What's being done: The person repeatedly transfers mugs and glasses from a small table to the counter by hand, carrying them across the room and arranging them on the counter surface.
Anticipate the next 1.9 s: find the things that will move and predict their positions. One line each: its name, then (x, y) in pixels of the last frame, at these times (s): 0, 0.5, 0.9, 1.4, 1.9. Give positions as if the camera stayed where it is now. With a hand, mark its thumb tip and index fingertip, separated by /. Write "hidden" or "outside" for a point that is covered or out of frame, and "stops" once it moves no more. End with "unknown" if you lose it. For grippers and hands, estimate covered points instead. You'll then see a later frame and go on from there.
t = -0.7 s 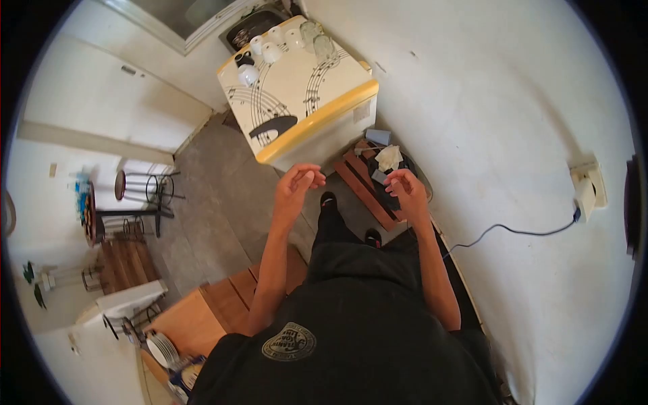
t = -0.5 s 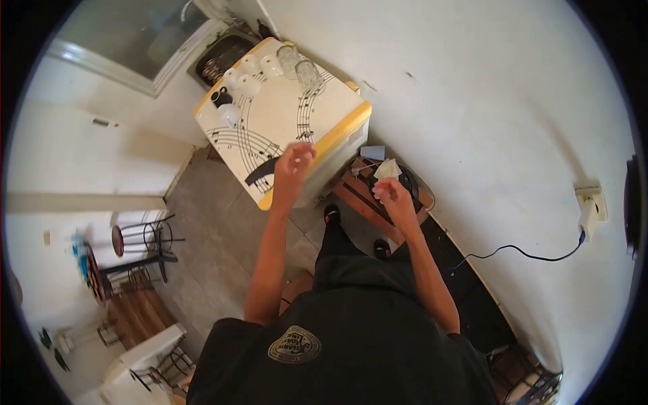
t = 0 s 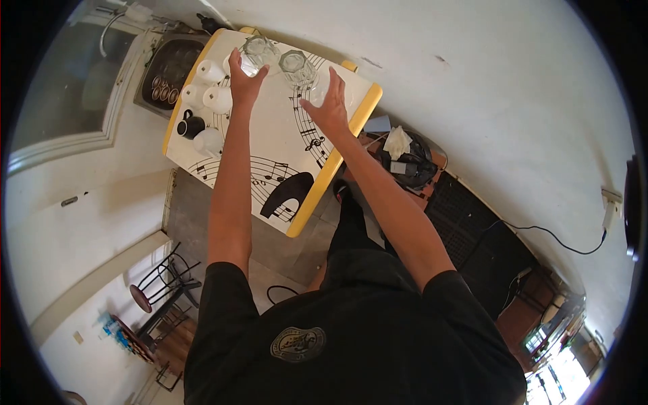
clear faceted drinking glass: (257, 54) (259, 52) (258, 51) (259, 51) (256, 108)
clear faceted drinking glass: (298, 69) (298, 69) (296, 67) (293, 65) (322, 129)
left hand: (270, 64)/(236, 47) (278, 60)/(244, 48) (282, 54)/(251, 50) (280, 53)/(251, 45) (281, 114)/(250, 93)
right hand: (299, 100)/(329, 67) (288, 98)/(313, 67) (283, 88)/(310, 58) (282, 81)/(307, 59) (306, 143)/(331, 113)

